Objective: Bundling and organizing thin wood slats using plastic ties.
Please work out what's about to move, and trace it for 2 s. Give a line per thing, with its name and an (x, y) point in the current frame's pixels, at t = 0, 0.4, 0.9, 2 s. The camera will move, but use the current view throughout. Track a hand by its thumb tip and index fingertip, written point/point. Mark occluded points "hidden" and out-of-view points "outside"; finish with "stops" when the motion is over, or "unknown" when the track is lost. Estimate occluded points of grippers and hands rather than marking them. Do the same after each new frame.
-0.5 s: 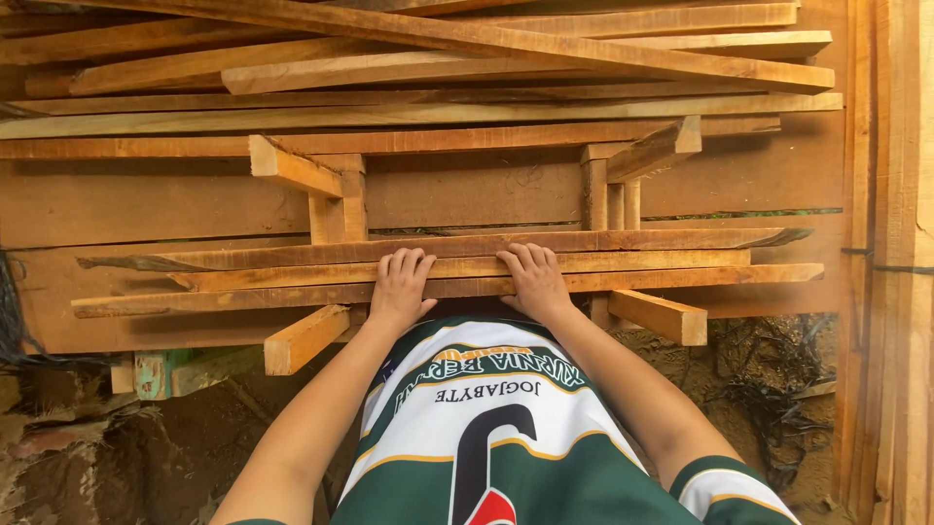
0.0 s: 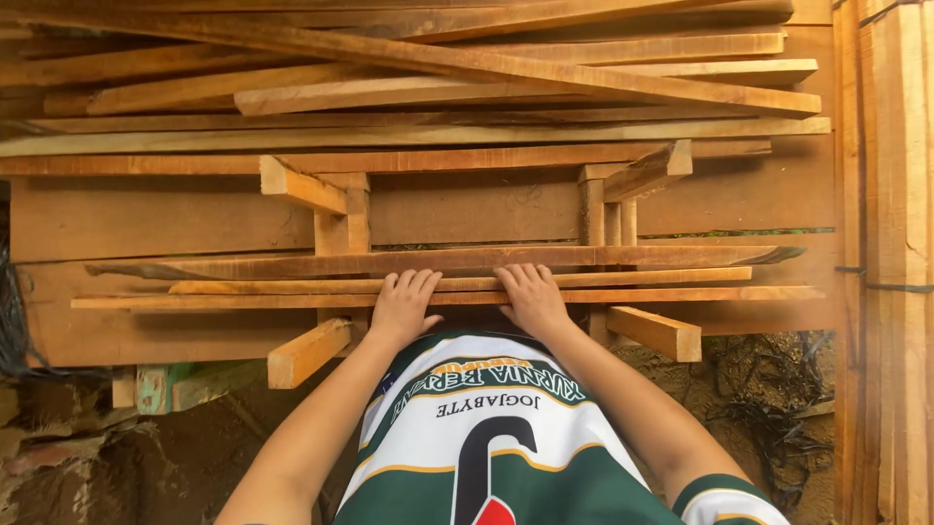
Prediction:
pair of thin wood slats: (452, 292) (449, 273) (476, 206) (447, 221)
wood slat with dark tapered ends: (445, 260) (445, 260) (456, 241) (448, 299)
left hand: (435, 319)/(437, 275) (424, 292)/(434, 258) (452, 264)/(449, 236) (441, 313)/(427, 296)
right hand: (504, 309)/(499, 269) (512, 288)/(502, 256) (502, 220)/(498, 188) (494, 306)/(517, 292)

